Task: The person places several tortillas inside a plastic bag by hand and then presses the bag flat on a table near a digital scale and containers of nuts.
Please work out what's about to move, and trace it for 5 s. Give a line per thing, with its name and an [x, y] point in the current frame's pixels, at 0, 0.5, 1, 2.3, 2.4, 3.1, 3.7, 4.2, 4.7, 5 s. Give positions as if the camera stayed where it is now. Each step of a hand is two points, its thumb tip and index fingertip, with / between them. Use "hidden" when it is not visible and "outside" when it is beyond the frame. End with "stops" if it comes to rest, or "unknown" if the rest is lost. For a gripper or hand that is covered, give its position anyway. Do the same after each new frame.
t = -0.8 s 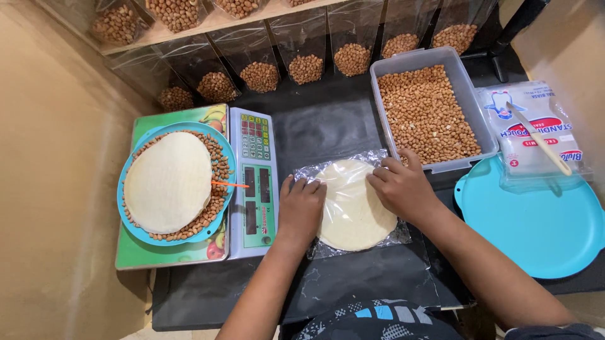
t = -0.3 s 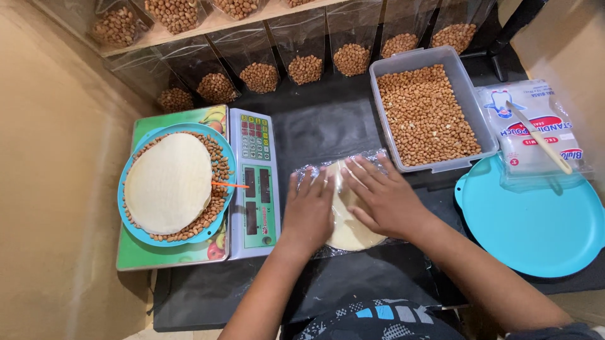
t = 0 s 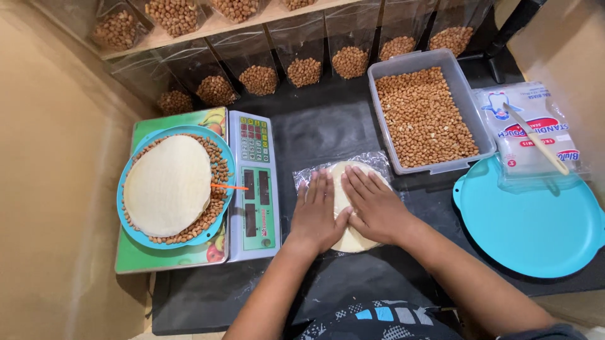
left hand: [348, 207]/[331, 175] [351, 198]/[335, 166] [349, 196]/[330, 167] [357, 204]/[335, 168] [354, 201]/[331, 168] [356, 203]/[337, 164] [344, 191]/[313, 165] [350, 195]/[324, 164] [354, 203]/[334, 168] [353, 203]/[334, 168]
right hand: [349, 213]/[345, 175] [347, 201]/[343, 168] [349, 198]/[343, 163] [343, 202]/[343, 165] [344, 200]/[345, 164] [345, 200]/[347, 160] [344, 196]/[353, 158] [346, 198]/[344, 163] stops

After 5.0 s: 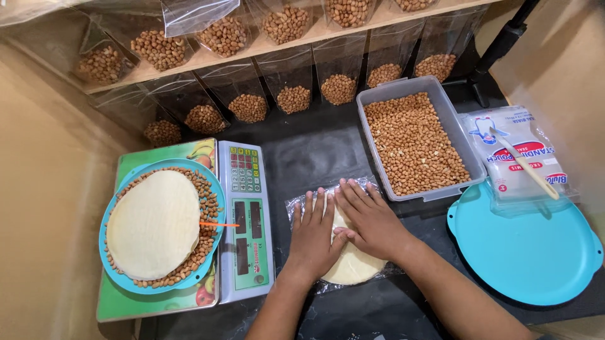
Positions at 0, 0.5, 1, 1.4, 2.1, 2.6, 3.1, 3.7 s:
clear plastic bag of tortillas: [343, 235] [342, 235] [351, 241] [372, 253] [555, 237] [559, 232] [561, 223] [501, 253]
left hand: [349, 232]/[328, 196] [334, 217]/[307, 190] [324, 218]/[312, 206] [333, 229]/[319, 214] [498, 192]/[490, 170] [515, 244]/[514, 215] [485, 230]/[487, 199] [299, 262]/[286, 237]
right hand: [340, 231]/[338, 192] [337, 234]/[339, 192] [340, 243]/[337, 195] [353, 245]/[346, 190] [551, 254]/[540, 224] [564, 238]/[588, 217] [563, 232]/[603, 212] [356, 233]/[352, 195]

